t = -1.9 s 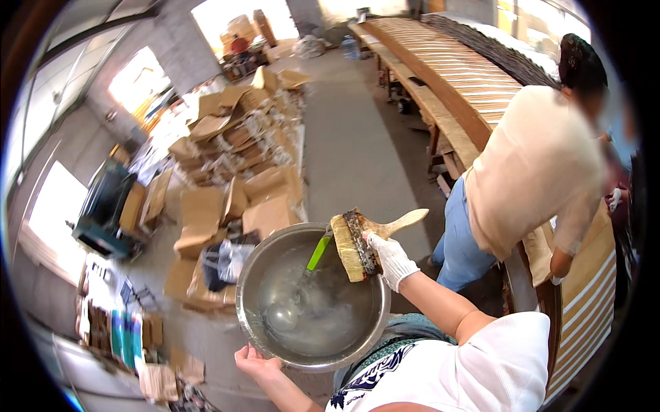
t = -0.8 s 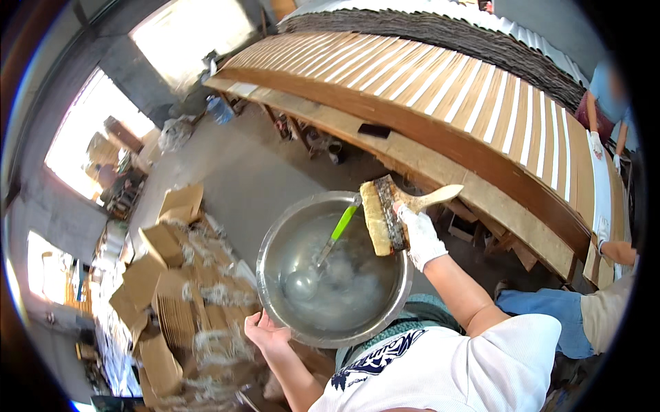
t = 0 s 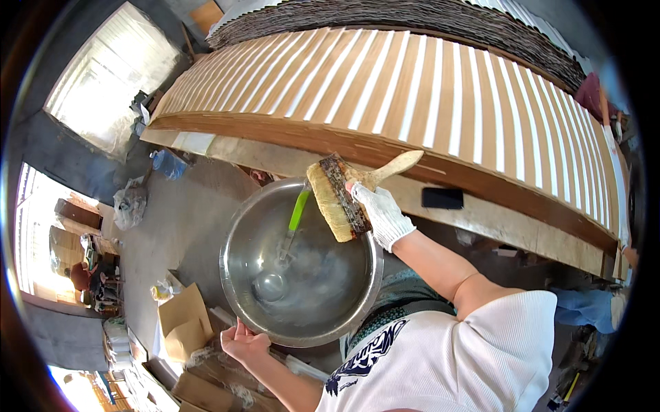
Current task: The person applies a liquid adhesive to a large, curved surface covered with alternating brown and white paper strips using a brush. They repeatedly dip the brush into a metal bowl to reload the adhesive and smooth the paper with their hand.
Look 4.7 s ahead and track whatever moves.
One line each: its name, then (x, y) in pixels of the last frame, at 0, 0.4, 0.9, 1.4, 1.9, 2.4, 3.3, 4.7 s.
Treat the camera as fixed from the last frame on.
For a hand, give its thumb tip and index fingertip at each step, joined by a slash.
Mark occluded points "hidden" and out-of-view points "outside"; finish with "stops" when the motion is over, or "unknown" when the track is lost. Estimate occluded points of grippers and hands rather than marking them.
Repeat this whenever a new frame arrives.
round metal bowl with green-handled ladle: (301, 263) (244, 179) (257, 106) (325, 70) (341, 71) stops
wide wooden-handled brush: (346, 194) (300, 138) (333, 93) (403, 74) (421, 83) (263, 76) (143, 129) (157, 107)
left hand: (230, 326)/(240, 313) (184, 214)/(195, 207) (212, 114)/(221, 110) (290, 66)/(290, 66) (299, 86)/(304, 86) (250, 90)/(263, 97) (159, 133)/(162, 131) (168, 115)/(171, 115)
right hand: (353, 182)/(347, 187) (301, 130)/(304, 136) (334, 85)/(338, 89) (400, 65)/(411, 74) (416, 75)/(433, 87) (272, 78)/(268, 73) (265, 80)/(268, 83) (250, 84)/(257, 87)

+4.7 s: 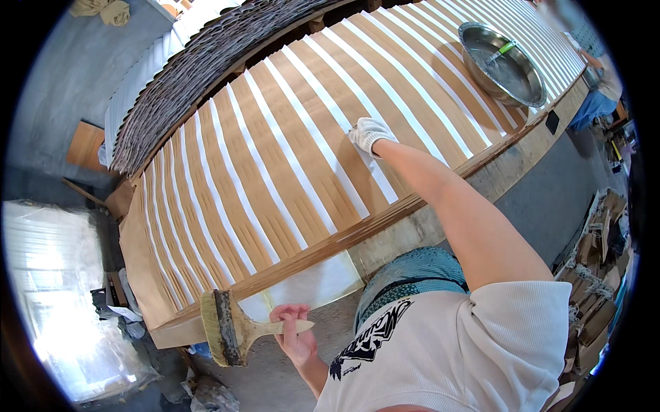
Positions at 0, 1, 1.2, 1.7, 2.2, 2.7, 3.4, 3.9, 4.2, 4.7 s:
wide wooden-handled brush: (232, 329) (234, 328) (244, 281) (433, 145) (525, 71) (518, 86) (522, 65) (522, 83) (523, 93) (512, 63)
left hand: (285, 315)/(285, 307) (293, 313)/(292, 305) (314, 289)/(317, 281) (474, 201)/(475, 211) (430, 188)/(422, 193) (414, 204)/(409, 225) (345, 324)/(354, 327) (328, 284)/(326, 288) (335, 238)/(335, 240) (333, 227)/(333, 227)
right hand: (353, 134)/(361, 134) (359, 126)/(367, 118) (349, 205)/(332, 189) (448, 164)/(443, 150) (527, 66)/(533, 73) (521, 75)/(520, 79) (529, 66)/(526, 72) (534, 82)/(530, 86) (539, 91)/(534, 92) (521, 84)/(521, 73)

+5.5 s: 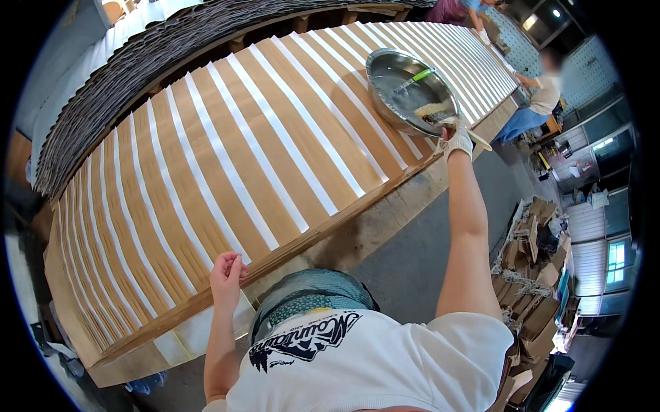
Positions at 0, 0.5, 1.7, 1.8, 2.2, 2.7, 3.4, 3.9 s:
wide wooden-handled brush: (441, 116) (436, 150) (147, 223) (114, 269) (79, 296) (80, 268) (102, 219) (88, 233)
left hand: (239, 257)/(240, 256) (271, 262)/(271, 261) (238, 278)/(226, 264) (193, 302)/(185, 294) (118, 324)/(120, 323) (115, 295)/(116, 294) (136, 252)/(136, 254) (125, 256)/(126, 260)
right hand: (461, 119)/(454, 121) (457, 147)/(449, 149) (177, 249)/(158, 242) (146, 282)/(121, 285) (162, 258)/(163, 247) (164, 187)/(168, 194) (191, 192)/(182, 191) (162, 198)/(174, 197)

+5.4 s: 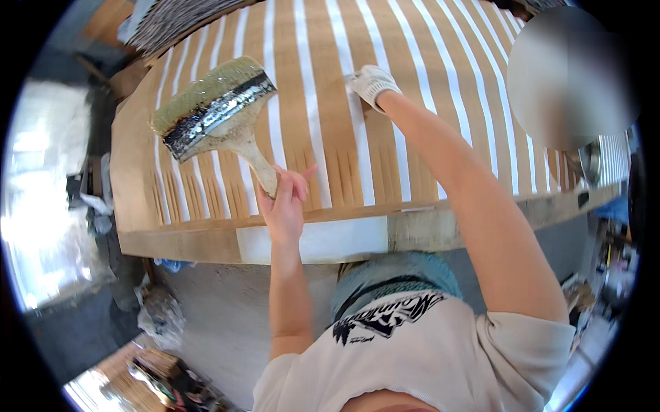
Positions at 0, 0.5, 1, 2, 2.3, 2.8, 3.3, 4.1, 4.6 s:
wide wooden-handled brush: (221, 117) (205, 179) (140, 185) (137, 165) (169, 149) (207, 173) (188, 168) (219, 179) (222, 181)
left hand: (282, 170)/(290, 177) (264, 232)/(266, 242) (179, 233)/(178, 237) (173, 216)/(174, 222) (204, 215)/(204, 216) (197, 267)/(209, 251) (150, 180)/(148, 175) (164, 154)/(168, 152) (169, 144)/(172, 145)
right hand: (355, 82)/(361, 84) (337, 115)/(344, 121) (344, 106)/(352, 115) (324, 110)/(336, 111) (299, 124)/(311, 100) (215, 184)/(205, 167) (178, 160)/(191, 148) (215, 172)/(235, 164) (221, 179)/(238, 172)

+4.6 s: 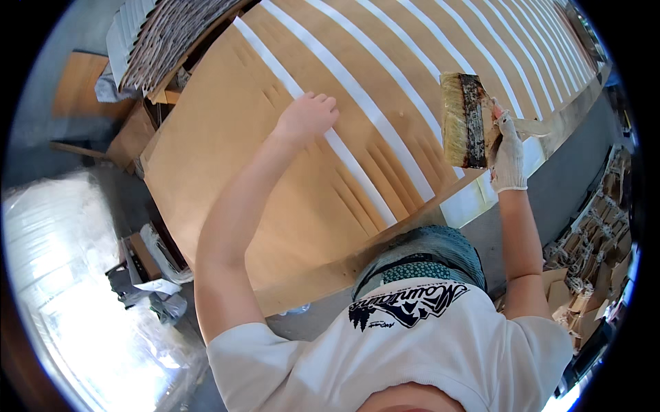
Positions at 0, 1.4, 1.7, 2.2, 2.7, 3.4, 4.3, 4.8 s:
wide wooden-handled brush: (474, 122) (473, 116) (474, 117) (474, 119) (470, 120) (470, 122) (325, 101) (362, 88)
left hand: (314, 123)/(323, 120) (314, 123)/(318, 123) (318, 123)/(319, 121) (346, 89)/(354, 86) (344, 89)/(346, 87) (343, 89)/(346, 89) (311, 148)/(296, 134) (327, 158)/(296, 143)
right hand: (502, 109)/(489, 105) (497, 115)/(485, 107) (496, 114)/(485, 108) (494, 115)/(484, 109) (494, 115)/(480, 109) (491, 117)/(481, 113) (336, 96)/(324, 80) (370, 77)/(368, 57)

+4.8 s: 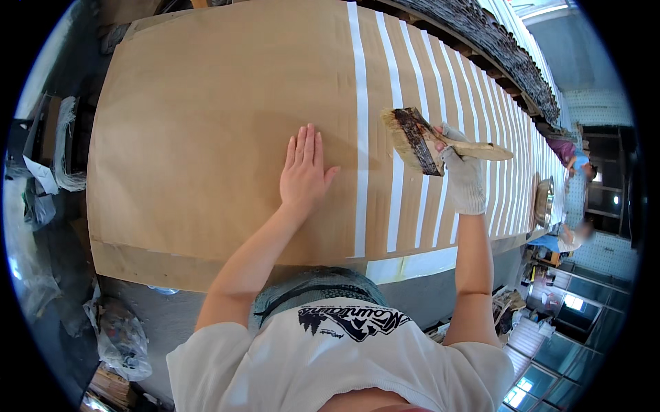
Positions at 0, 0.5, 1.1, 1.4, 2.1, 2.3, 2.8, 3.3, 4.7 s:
wide wooden-handled brush: (421, 142) (429, 154) (438, 196) (434, 206) (434, 206) (436, 205) (451, 190) (403, 127) (344, 13)
left hand: (334, 165)/(320, 134) (328, 169)/(321, 135) (306, 257)/(313, 231) (303, 249)/(305, 241) (298, 256)/(298, 249) (306, 211)/(310, 194) (314, 133)/(314, 111) (316, 128)/(308, 100) (314, 143)/(302, 107)
right hand: (437, 142)/(439, 128) (446, 158)/(447, 143) (432, 216)/(433, 203) (367, 257)/(369, 243) (376, 250)/(380, 238) (423, 233)/(423, 219) (458, 200)/(466, 185) (420, 133)/(420, 119) (352, 15)/(361, 7)

